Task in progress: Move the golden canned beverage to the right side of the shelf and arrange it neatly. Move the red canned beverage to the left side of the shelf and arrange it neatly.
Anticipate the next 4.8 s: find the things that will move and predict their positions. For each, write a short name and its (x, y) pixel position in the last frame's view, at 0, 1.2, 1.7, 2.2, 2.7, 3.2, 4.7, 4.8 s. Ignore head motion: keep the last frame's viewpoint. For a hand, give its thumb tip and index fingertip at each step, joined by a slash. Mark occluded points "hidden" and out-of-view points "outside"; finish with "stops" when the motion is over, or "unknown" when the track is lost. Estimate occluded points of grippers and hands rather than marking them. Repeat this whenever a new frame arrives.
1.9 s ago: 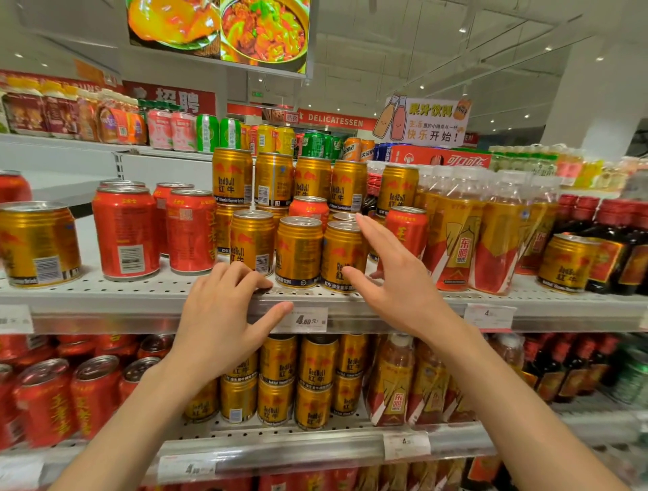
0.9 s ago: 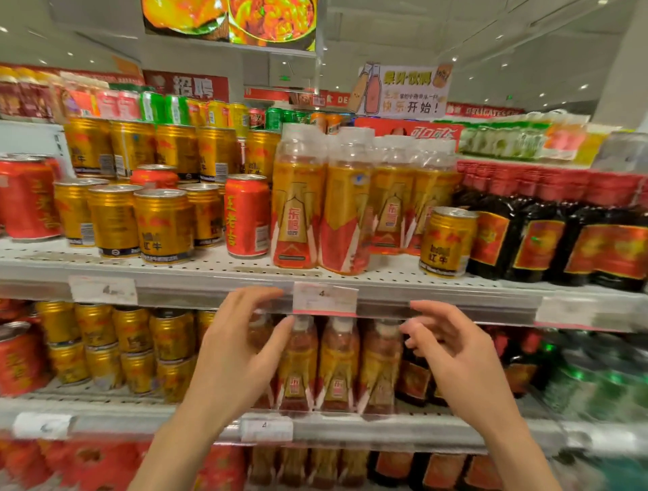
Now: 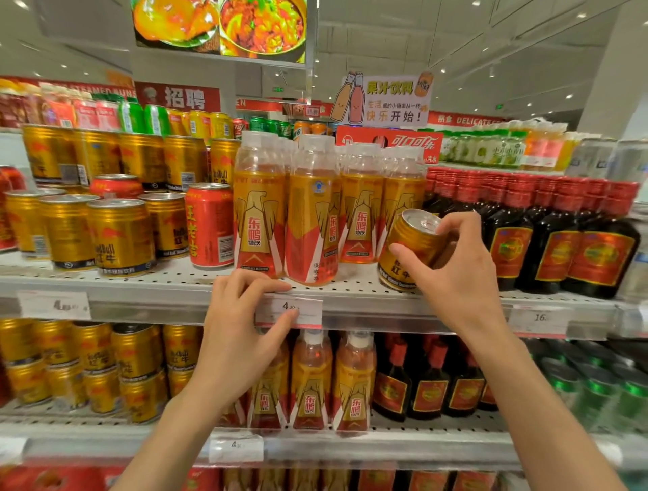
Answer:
gold Red Bull can: (412, 250) (129, 291) (147, 247) (152, 246) (150, 246) (160, 240) (172, 228) (172, 228)
red Wanglaoji can: (211, 226) (211, 226) (211, 226) (206, 204) (201, 196) (190, 151) (136, 250) (112, 269)
left hand: (293, 315)/(287, 290) (72, 303)/(72, 286) (68, 284)/(69, 275) (128, 245)/(143, 211) (129, 248)/(143, 212) (143, 245)/(157, 208) (37, 267)/(46, 228) (3, 295)/(5, 259)
right hand: (394, 248)/(438, 230) (89, 286)/(132, 264) (112, 240)/(152, 216) (172, 185)/(196, 175) (162, 178)/(193, 169) (156, 112)/(200, 101) (92, 229)/(146, 193) (68, 254)/(124, 213)

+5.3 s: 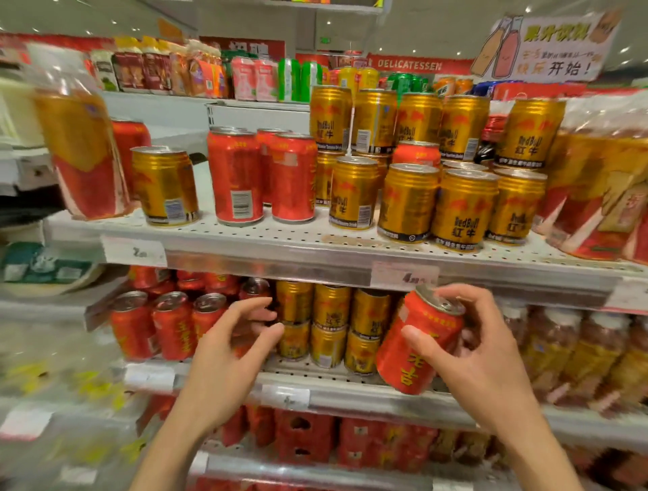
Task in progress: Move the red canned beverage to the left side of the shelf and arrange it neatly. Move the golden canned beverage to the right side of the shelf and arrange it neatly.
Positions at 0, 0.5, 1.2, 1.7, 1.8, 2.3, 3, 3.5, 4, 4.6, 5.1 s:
red Wanglaoji can: (419, 340) (278, 307) (261, 185) (267, 181) (264, 181) (259, 179) (264, 176) stops
gold Red Bull can: (165, 186) (165, 186) (169, 187) (165, 187) (165, 187) (171, 188) (165, 196) (239, 210) (343, 207) (353, 203) (355, 203)
left hand: (279, 330)/(276, 306) (160, 265)/(164, 239) (169, 204)/(138, 134) (166, 202)/(133, 135) (167, 202)/(137, 136) (165, 205)/(138, 140) (158, 226)/(126, 149) (240, 240)/(212, 160) (370, 234)/(331, 159) (379, 228)/(343, 152) (367, 220)/(349, 158)
right hand: (411, 343)/(433, 296) (254, 300)/(301, 261) (210, 171)/(270, 117) (216, 161)/(264, 130) (214, 159)/(263, 130) (223, 154)/(256, 117) (261, 213)/(268, 197) (402, 238)/(395, 235) (459, 251)/(453, 252) (465, 208)/(462, 206) (394, 151)/(425, 145)

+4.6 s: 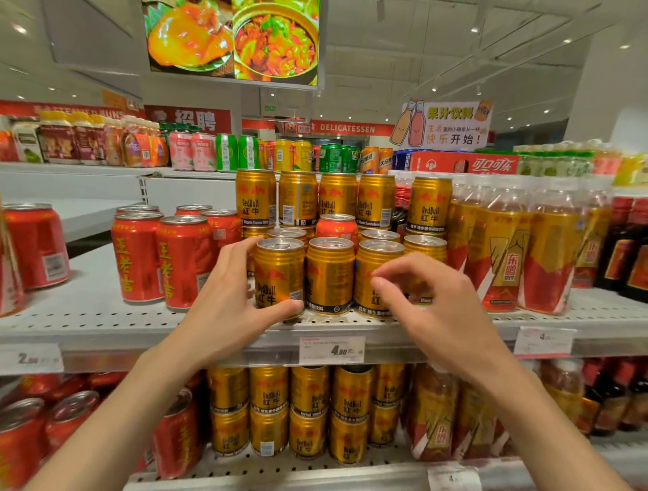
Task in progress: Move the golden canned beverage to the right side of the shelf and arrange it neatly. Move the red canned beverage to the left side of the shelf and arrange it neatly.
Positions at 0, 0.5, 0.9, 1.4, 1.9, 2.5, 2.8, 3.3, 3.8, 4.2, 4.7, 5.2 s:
red Wanglaoji can: (337, 229) (334, 228) (339, 201) (335, 200) (351, 204) (308, 307) (205, 382) (77, 399) (67, 273) (75, 266) (81, 264) (81, 264)
yellow and red drink bottle: (8, 258) (8, 258) (8, 258) (8, 258) (8, 258) (8, 258) (8, 258) (8, 258) (8, 258) (8, 258) outside outside
left hand: (302, 305)/(264, 231) (290, 297)/(271, 237) (289, 298)/(269, 236) (292, 298)/(272, 234) (302, 297)/(269, 235) (191, 333)/(179, 290) (45, 394)/(50, 355) outside outside outside outside outside
right hand: (374, 284)/(372, 281) (315, 227)/(343, 218) (326, 172)/(352, 158) (306, 211)/(341, 151) (324, 209)/(368, 135) (273, 331)/(321, 231) (156, 412)/(225, 309) (13, 423)/(105, 325) (4, 288)/(86, 209) (29, 282)/(102, 206) (54, 294)/(104, 218) outside/(15, 253)

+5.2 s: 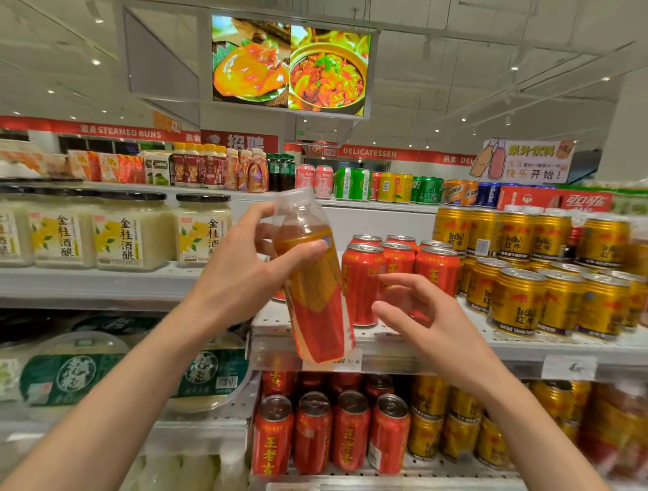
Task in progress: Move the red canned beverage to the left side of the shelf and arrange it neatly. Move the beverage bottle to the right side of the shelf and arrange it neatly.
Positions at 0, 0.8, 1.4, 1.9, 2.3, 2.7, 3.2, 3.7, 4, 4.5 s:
yellow and red drink bottle: (312, 276) (422, 407) (597, 470) outside outside outside outside outside outside outside
left hand: (326, 241)/(297, 206) (315, 387)/(306, 357) (475, 457)/(452, 427) (636, 459)/(601, 429) outside/(626, 405) outside outside outside outside outside
right hand: (376, 309)/(378, 276) (401, 449)/(419, 392) outside/(599, 453) outside outside outside outside outside outside outside

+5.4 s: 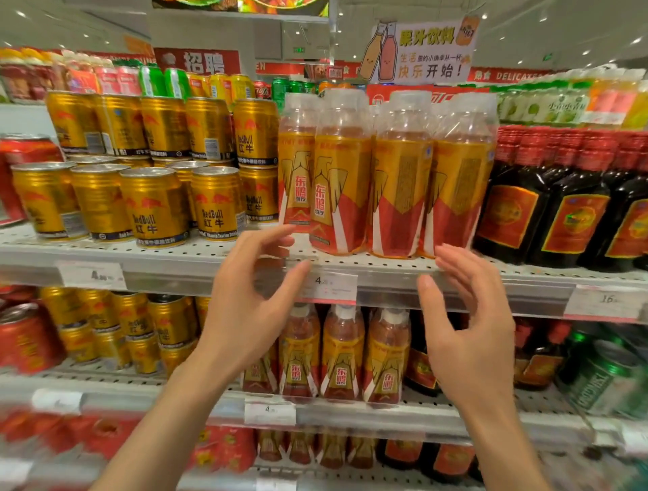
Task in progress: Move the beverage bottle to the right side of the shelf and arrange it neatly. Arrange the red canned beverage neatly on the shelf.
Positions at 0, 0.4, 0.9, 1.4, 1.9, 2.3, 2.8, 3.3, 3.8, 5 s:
left hand: (305, 261)/(295, 225) (169, 376)/(170, 357) (2, 364)/(9, 350) outside outside outside outside outside outside outside
right hand: (424, 280)/(436, 247) (289, 394)/(290, 380) (104, 373)/(102, 362) outside outside outside outside outside outside outside

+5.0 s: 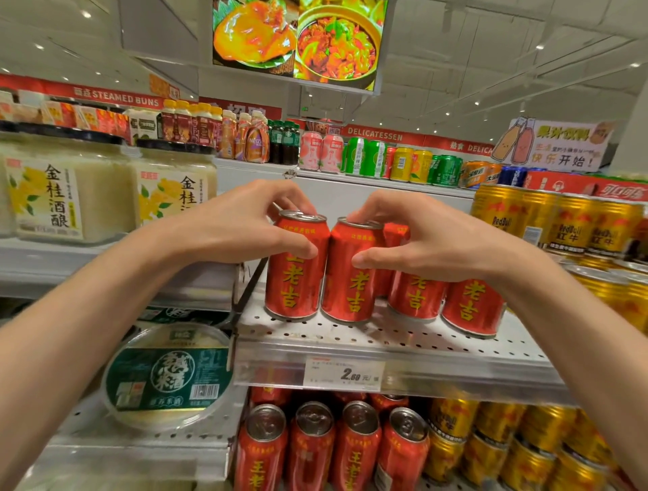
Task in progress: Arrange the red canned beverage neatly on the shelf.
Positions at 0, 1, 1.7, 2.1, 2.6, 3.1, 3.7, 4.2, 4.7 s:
red Wanglaoji can: (475, 300) (475, 300) (475, 300) (475, 283) (467, 286) (470, 292) stops
red Wanglaoji can: (393, 248) (393, 248) (393, 248) (393, 248) (393, 248) (393, 248) (394, 224) (330, 229) (318, 222)
left hand: (320, 244)/(320, 212) (388, 248)/(379, 219) (390, 248)/(384, 221) (388, 249)/(380, 221) (390, 248)/(382, 222) (402, 218)/(388, 216) (411, 225)/(399, 216) (344, 213)/(336, 210) (330, 206)/(320, 212)
right hand: (350, 259)/(348, 224) (418, 251)/(428, 227) (462, 222)/(454, 208) (470, 239)/(461, 230) (469, 239)/(456, 229) (438, 231)/(435, 244) (437, 231)/(433, 242) (441, 233)/(434, 243) (445, 231)/(434, 241)

